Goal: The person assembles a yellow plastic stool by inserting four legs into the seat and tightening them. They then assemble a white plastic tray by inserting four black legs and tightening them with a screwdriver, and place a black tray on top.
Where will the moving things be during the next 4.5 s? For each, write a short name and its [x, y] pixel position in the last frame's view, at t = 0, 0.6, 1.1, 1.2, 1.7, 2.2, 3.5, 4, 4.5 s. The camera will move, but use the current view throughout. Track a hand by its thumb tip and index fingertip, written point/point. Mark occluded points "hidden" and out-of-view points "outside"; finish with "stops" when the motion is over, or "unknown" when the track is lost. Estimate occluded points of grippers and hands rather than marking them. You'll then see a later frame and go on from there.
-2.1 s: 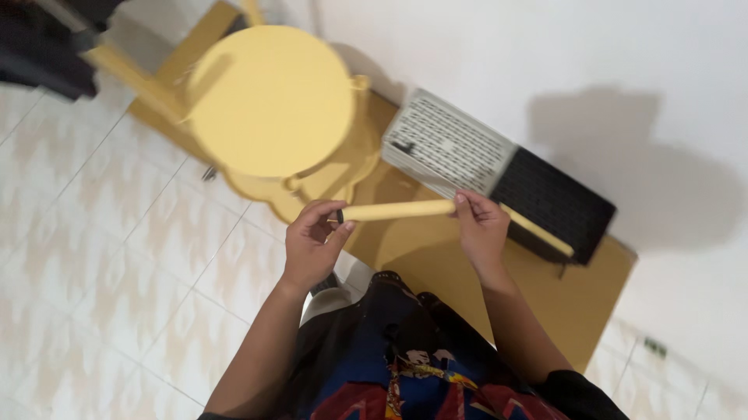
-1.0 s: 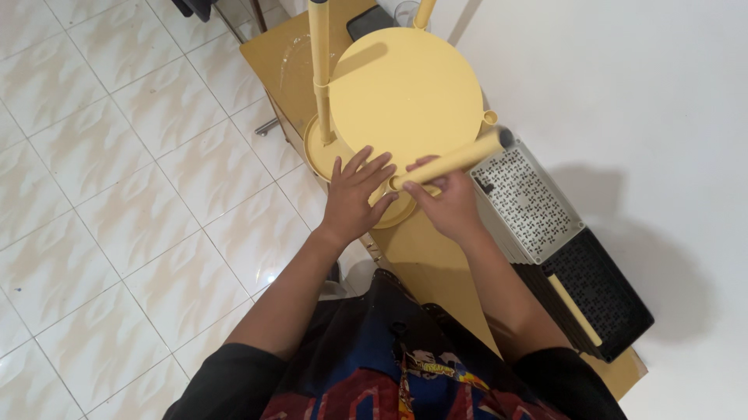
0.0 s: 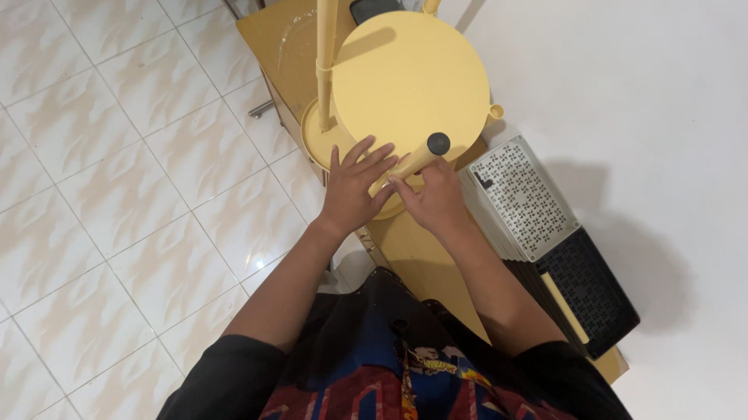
yellow plastic stool: [400, 110] [400, 110] [400, 110] [400, 110] [409, 111] [421, 125] stops
yellow stool leg with black cap: [415, 161] [416, 157] [423, 161] [426, 162] [343, 64] stops
yellow stool leg with black cap: [565, 307] [565, 307] [565, 307] [565, 307] [565, 307] [565, 307] [565, 307] [565, 307] [558, 293]
left hand: [394, 189]/[398, 161] [396, 192]/[395, 162] [398, 194]/[401, 163] [398, 194]/[403, 164] [395, 180]/[393, 152] [375, 179]/[382, 150] [430, 280]/[431, 269] [500, 295]/[508, 272] [527, 290]/[532, 253]
right hand: [392, 178]/[401, 164] [404, 164]/[409, 131] [408, 137]/[408, 166] [409, 134]/[409, 165] [438, 192]/[442, 186] [467, 181]/[482, 162] [480, 302]/[482, 290] [524, 327]/[534, 317] [540, 324]/[558, 320]

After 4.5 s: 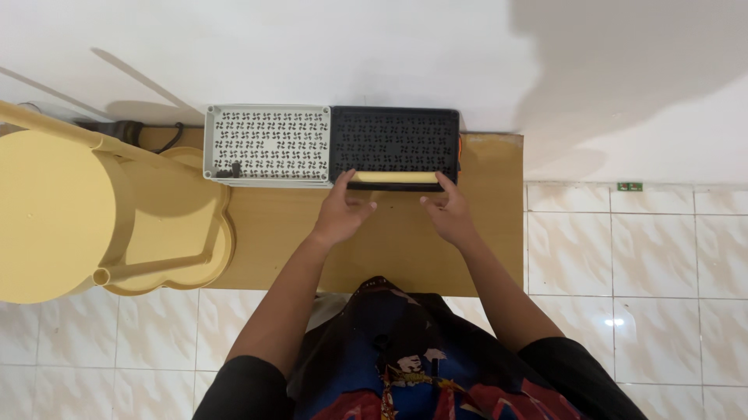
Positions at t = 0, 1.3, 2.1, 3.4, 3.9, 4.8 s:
yellow stool leg with black cap: [395, 177] [262, 292] [149, 246] [140, 290] [142, 288] [134, 290]
left hand: [373, 205]/[351, 169] [257, 320]/[248, 300] [195, 289]/[170, 273] [186, 288]/[166, 278] stops
right hand: [425, 202]/[439, 176] [278, 309]/[269, 299] [179, 269]/[177, 250] [167, 294]/[162, 271] [144, 281]/[176, 277] [132, 283]/[159, 284]

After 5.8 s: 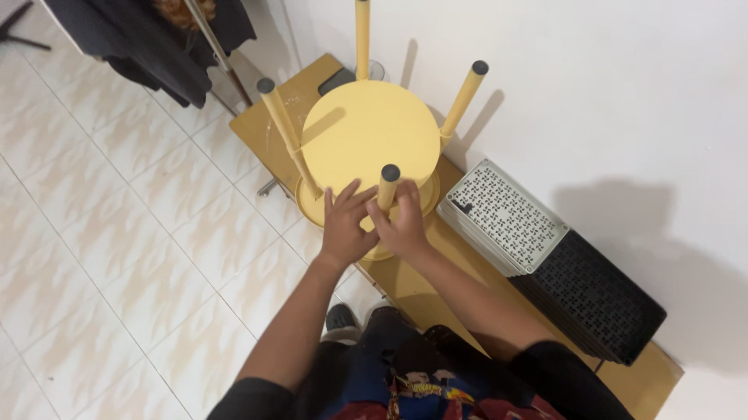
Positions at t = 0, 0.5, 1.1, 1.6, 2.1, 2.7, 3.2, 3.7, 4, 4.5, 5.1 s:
yellow plastic stool: [370, 157] [362, 159] [329, 205] [343, 214] [352, 214] [349, 213] [217, 296] [102, 348] [86, 301] [115, 252] [147, 227]
yellow stool leg with black cap: [280, 118] [280, 118] [211, 143] [253, 142] hidden hidden hidden hidden hidden hidden hidden
yellow stool leg with black cap: [387, 194] [338, 182] [172, 149] [211, 127] [251, 150] [239, 145] [123, 252] hidden hidden hidden hidden
left hand: [383, 228]/[384, 204] [355, 213]/[350, 194] [230, 207]/[240, 198] [239, 190]/[253, 175] [249, 178]/[280, 169] [259, 273]/[283, 261] [166, 382]/[174, 373] outside/[121, 415] [114, 381]/[138, 374] [169, 290]/[175, 287] [203, 278]/[211, 276]
right hand: [372, 204]/[383, 192] [415, 296]/[420, 286] [414, 265]/[451, 224] [426, 261]/[430, 243] [463, 216]/[462, 212] [465, 190]/[447, 204] [337, 248]/[333, 233] [286, 313]/[277, 288] [269, 305]/[270, 297] [267, 294]/[274, 290] [281, 316]/[291, 314]

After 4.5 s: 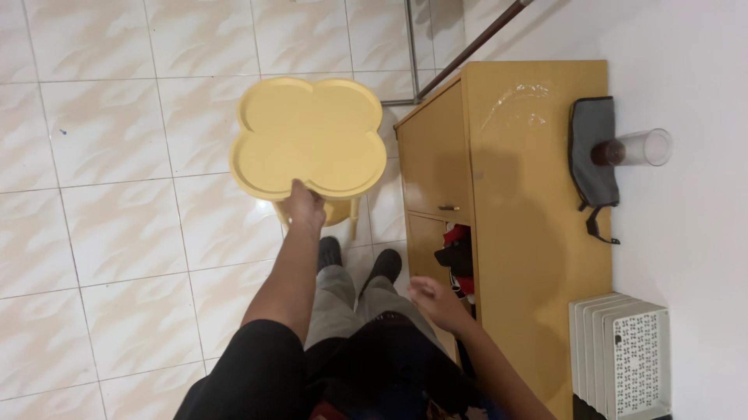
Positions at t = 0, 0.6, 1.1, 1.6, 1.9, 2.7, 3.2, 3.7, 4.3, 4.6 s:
yellow plastic stool: [309, 146] [340, 110] [348, 109] outside stops
white perforated tray: [640, 367] [640, 367] [640, 367] [640, 367] [640, 367] [640, 367] [640, 367] [640, 367] [638, 338] [651, 340]
left hand: [295, 177]/[301, 175] [327, 180]/[331, 177] [321, 180]/[330, 196] [397, 304]/[397, 276] [436, 339]/[437, 305] outside/[572, 404] outside/[580, 406] [555, 416]/[574, 394] stops
right hand: [413, 292]/[412, 279] [411, 320]/[410, 311] [419, 308]/[419, 300] [421, 331]/[431, 305] [461, 377]/[472, 352] outside outside/[564, 418] [608, 408]/[620, 399] [629, 409]/[631, 403] outside

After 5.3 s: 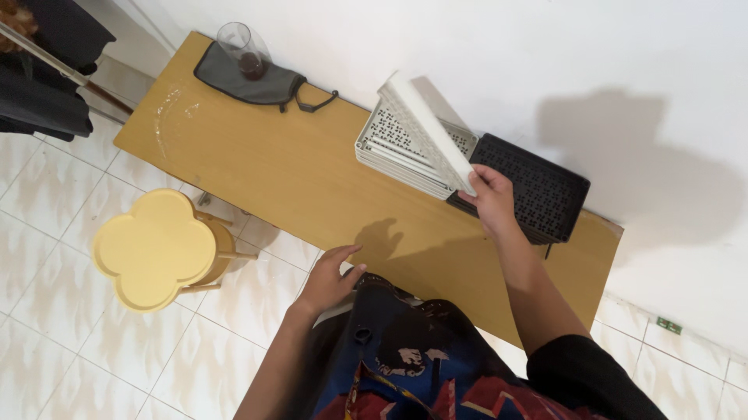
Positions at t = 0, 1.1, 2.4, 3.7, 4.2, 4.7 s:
white perforated tray: [428, 132] [358, 245] [341, 243] [347, 241] [350, 245] [353, 245]
black perforated tray: [529, 187] [529, 187] [529, 187] [479, 166] [405, 136] [402, 136]
left hand: [362, 268]/[358, 247] [327, 262]/[330, 249] [311, 270]/[309, 255] [324, 267]/[323, 262] stops
right hand: [472, 174]/[465, 169] [414, 242]/[407, 234] [456, 167]/[453, 151] [471, 209]/[459, 212] [404, 169]/[391, 174] [418, 203]/[415, 207]

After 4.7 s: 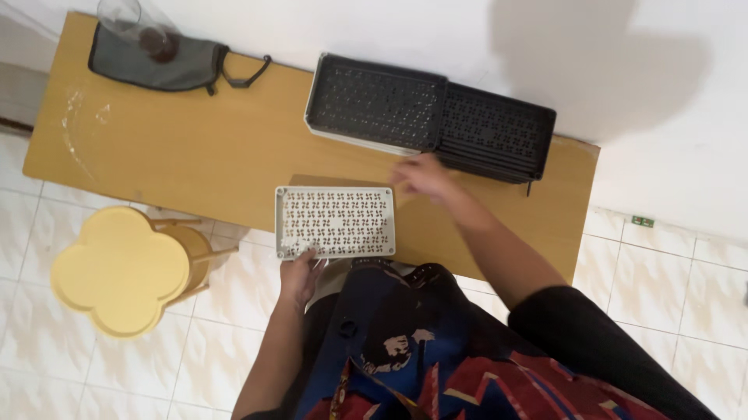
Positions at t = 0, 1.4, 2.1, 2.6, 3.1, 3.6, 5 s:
white perforated tray: [335, 222] [321, 198] [303, 200] [291, 189] [273, 193] [265, 206] [236, 228]
black rod leg: hidden [463, 150] [416, 224] [363, 228] [328, 234] [317, 247] [319, 237]
left hand: [313, 251]/[309, 242] [360, 243]/[357, 241] [335, 250]/[331, 243] [314, 249]/[307, 236] [283, 247]/[262, 233] [271, 255]/[253, 238] [256, 241]/[231, 228]
right hand: [396, 167]/[394, 172] [458, 184]/[456, 187] [407, 221]/[396, 222] [380, 222]/[367, 225] [360, 234]/[351, 225] [350, 250]/[339, 239] [340, 246]/[337, 232]

